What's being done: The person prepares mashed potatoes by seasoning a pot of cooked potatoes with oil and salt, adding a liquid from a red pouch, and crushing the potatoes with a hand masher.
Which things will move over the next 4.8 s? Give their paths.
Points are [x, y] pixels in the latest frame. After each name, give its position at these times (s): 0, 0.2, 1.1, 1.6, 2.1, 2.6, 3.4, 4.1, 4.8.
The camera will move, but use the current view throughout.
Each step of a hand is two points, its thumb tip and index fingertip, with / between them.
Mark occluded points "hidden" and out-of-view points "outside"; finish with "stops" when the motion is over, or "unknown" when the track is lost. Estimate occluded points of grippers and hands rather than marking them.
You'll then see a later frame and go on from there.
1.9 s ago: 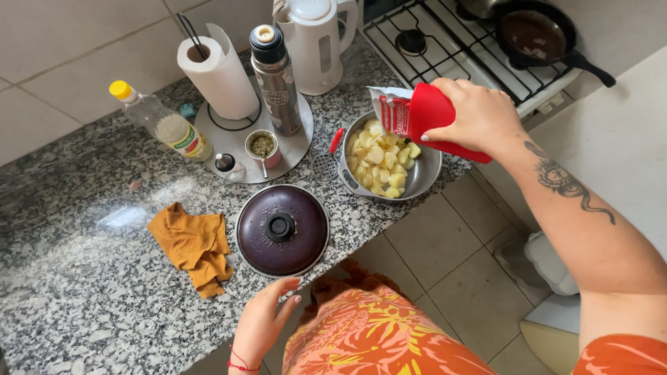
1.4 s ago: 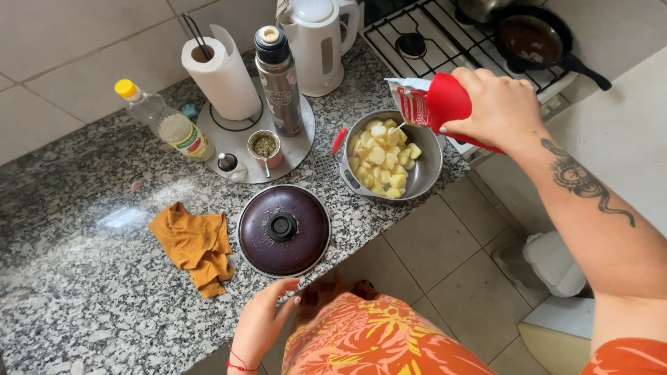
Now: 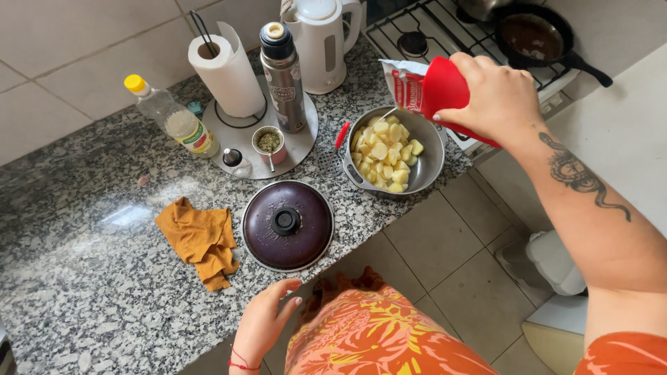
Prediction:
milk pouch in red plastic jug: [438, 92] [457, 99] [453, 119] [466, 96] [443, 113] [463, 125] [446, 189] [108, 214] [111, 217]
left hand: [299, 299]/[301, 284] [298, 300]/[300, 284] [301, 298]/[304, 283] [299, 299]/[301, 284] [301, 297]/[303, 283] [304, 295]/[306, 281] [344, 269]/[342, 244] [138, 223]/[100, 229] [184, 235]/[172, 231]
right hand: [435, 120]/[457, 65] [453, 125]/[476, 75] [452, 141]/[468, 86] [461, 123]/[486, 64] [443, 138]/[461, 81] [460, 148]/[483, 95] [443, 210]/[469, 182] [362, 245]/[363, 250] [347, 201]/[346, 184]

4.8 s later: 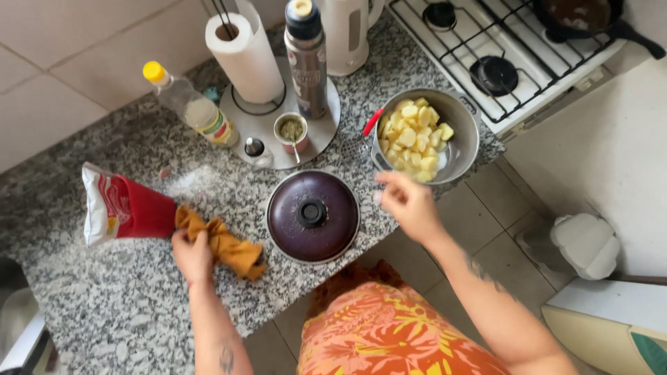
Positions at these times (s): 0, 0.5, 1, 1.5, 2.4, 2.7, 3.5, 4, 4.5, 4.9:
orange cloth: [221, 243] [285, 245] [376, 185] [392, 177] [386, 184] [389, 179] [390, 180] [390, 180] [395, 185] [404, 185]
red-handled potato masher: [367, 134] [376, 108] [474, 135] [472, 142] [469, 131] [431, 147] [424, 147] [468, 141] [465, 129] [440, 127]
left hand: [205, 229]/[193, 225] [271, 262]/[265, 245] [358, 194]/[349, 187] [371, 176]/[379, 179] [371, 173]/[370, 176] [377, 173]/[375, 177] [377, 174]/[376, 178] [377, 175]/[377, 183] [382, 177]/[384, 183] [393, 180]/[396, 184]
right hand: [376, 196]/[375, 177] [377, 103]/[369, 110] [486, 129]/[480, 132] [482, 117]/[490, 148] [485, 80]/[494, 107] [433, 128]/[442, 143] [415, 136]/[429, 152] [496, 104]/[507, 129] [489, 72]/[496, 99] [456, 97]/[453, 120]

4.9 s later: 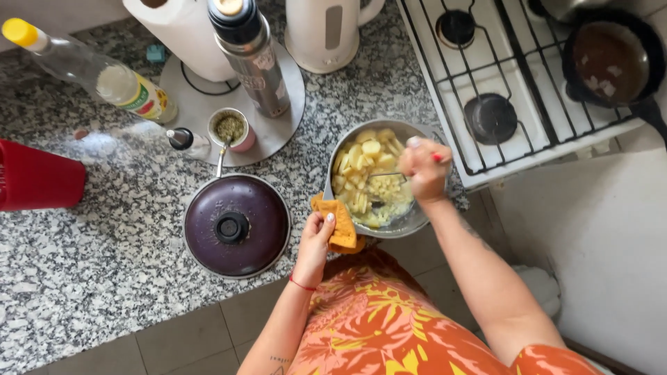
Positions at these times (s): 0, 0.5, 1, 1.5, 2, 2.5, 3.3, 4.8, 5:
orange cloth: [340, 226] [344, 225] [383, 207] [486, 155] [469, 158] [463, 167] [488, 164] stops
red-handled potato masher: [401, 172] [426, 186] [494, 178] outside [610, 98] [564, 124] [555, 123] [574, 96] [589, 81]
metal pot of potatoes: [386, 178] [390, 182] [450, 166] [592, 107] [598, 89] [565, 98] [594, 94] [591, 105] [592, 99]
left hand: [331, 216]/[335, 219] [338, 212]/[343, 221] [374, 195]/[373, 191] [482, 139]/[475, 134] [462, 147]/[458, 150] [454, 152]/[453, 155] [485, 145]/[471, 149] [492, 152]/[478, 157] [493, 150]/[479, 155]
right hand: [425, 147]/[416, 169] [477, 148]/[466, 176] [544, 147]/[525, 183] outside [639, 71]/[632, 105] [543, 116]/[543, 126] [586, 85]/[585, 111] [630, 39]/[612, 73] [665, 16]/[644, 57]

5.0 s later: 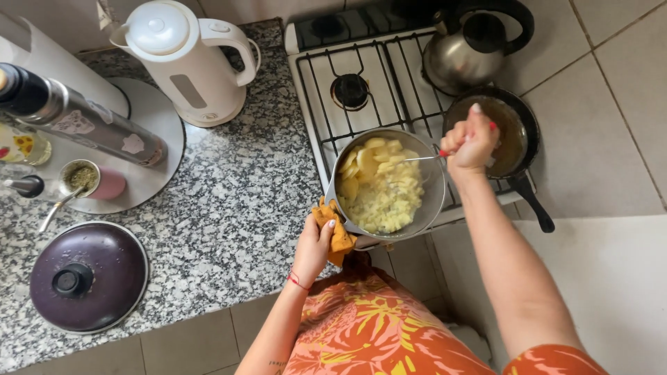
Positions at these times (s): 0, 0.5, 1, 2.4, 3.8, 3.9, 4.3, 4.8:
red-handled potato masher: [429, 157] [419, 158] [368, 188] [420, 173] [403, 145] [392, 154] [391, 153] [367, 167]
right hand: [482, 106]/[474, 140] [452, 117]/[441, 145] [354, 173]/[357, 185] [449, 137]/[443, 167] [437, 93]/[431, 130] [414, 107]/[412, 142] [424, 108]/[409, 140] [372, 126]/[379, 154]

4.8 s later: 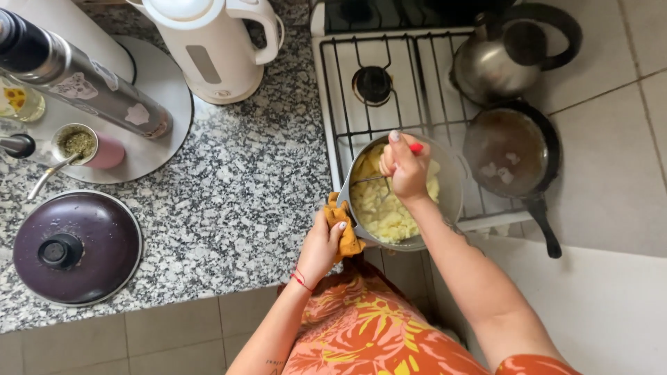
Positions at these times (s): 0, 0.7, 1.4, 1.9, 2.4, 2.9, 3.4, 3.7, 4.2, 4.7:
red-handled potato masher: [384, 175] [382, 191] [391, 223] [432, 183] [423, 186] [388, 191] [423, 217] [433, 190] [406, 163] [434, 161]
right hand: [395, 132]/[398, 163] [379, 172]/[386, 193] [433, 148]/[430, 180] [477, 143]/[466, 168] [430, 159]/[427, 188] [393, 171]/[393, 193] [437, 207]/[434, 222] [472, 151]/[453, 181] [421, 130]/[414, 155] [497, 112]/[477, 144]

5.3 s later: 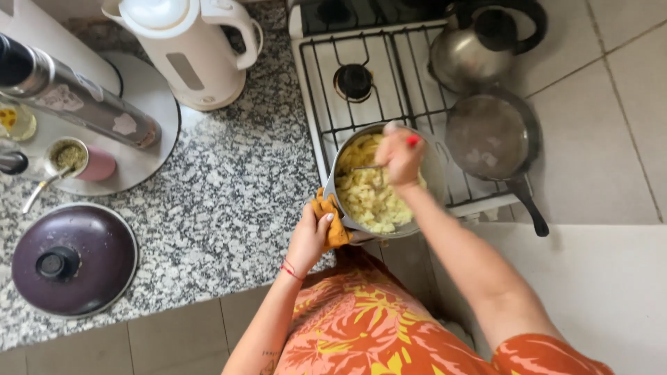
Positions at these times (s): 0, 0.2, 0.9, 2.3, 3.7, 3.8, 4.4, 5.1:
red-handled potato masher: [379, 167] [440, 144] [417, 176] [391, 178] [457, 174] [442, 172] [432, 143] [389, 193]
right hand: [394, 131]/[389, 155] [495, 91]/[478, 127] [462, 126]/[450, 161] [427, 128]/[420, 162] [523, 132]/[500, 166] [493, 137]/[475, 171] [488, 103]/[468, 131] [407, 152]/[406, 182]

